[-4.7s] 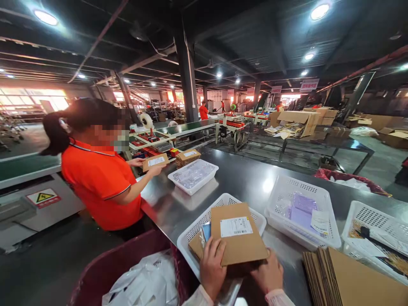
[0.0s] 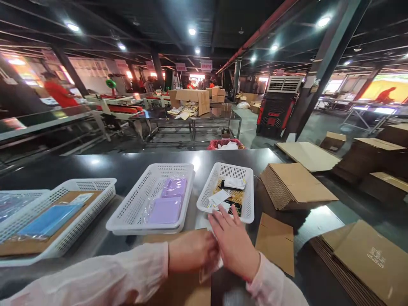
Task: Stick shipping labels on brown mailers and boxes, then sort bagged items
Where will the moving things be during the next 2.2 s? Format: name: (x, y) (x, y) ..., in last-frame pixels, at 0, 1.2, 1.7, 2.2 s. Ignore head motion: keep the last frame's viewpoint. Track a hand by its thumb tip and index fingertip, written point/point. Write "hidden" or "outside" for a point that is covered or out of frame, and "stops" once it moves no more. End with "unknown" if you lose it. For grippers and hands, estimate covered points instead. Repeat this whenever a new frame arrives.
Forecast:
strip of shipping labels: (209, 247) outside hidden outside
left hand: (210, 250)/(212, 253) outside unknown
right hand: (219, 245)/(207, 232) outside unknown

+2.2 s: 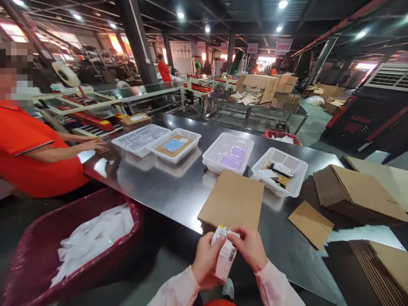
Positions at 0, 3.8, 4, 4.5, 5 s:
strip of shipping labels: (223, 252) (218, 234) (207, 244) (194, 244) (170, 249)
white shipping label: hidden (231, 214) (215, 225) (198, 219) (192, 212)
left hand: (228, 235)/(223, 242) (216, 235)/(218, 245) (212, 224)/(212, 224) (198, 219)/(198, 219) (169, 254)/(177, 259)
right hand: (229, 234)/(228, 236) (231, 222)/(231, 208) (210, 224)/(211, 221) (197, 200)/(201, 203) (191, 191)/(196, 179)

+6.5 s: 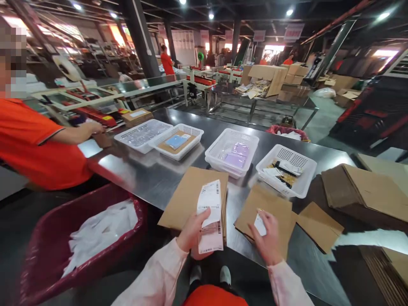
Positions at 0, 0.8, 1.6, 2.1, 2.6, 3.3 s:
strip of shipping labels: (210, 218) (122, 253) (191, 260) (198, 257) (207, 254) (204, 260)
flat brown cardboard mailer: (194, 201) (194, 201) (194, 201) (205, 202) (261, 223) (262, 228)
white shipping label: hidden (191, 205) (194, 206) (204, 206) (255, 228) (255, 234)
left hand: (213, 208)/(215, 211) (118, 257)/(133, 254) (190, 245)/(197, 244) unknown
right hand: (251, 223)/(257, 212) (198, 199)/(203, 193) (195, 198)/(195, 187) (224, 208)/(236, 200) (246, 244)/(249, 214) (212, 227)/(213, 226)

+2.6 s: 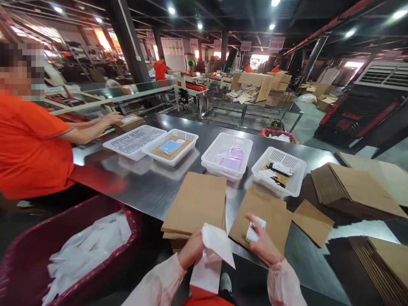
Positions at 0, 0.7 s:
left hand: (219, 236)/(218, 239) (216, 229)/(208, 237)
right hand: (248, 245)/(249, 215) (215, 231)/(215, 229)

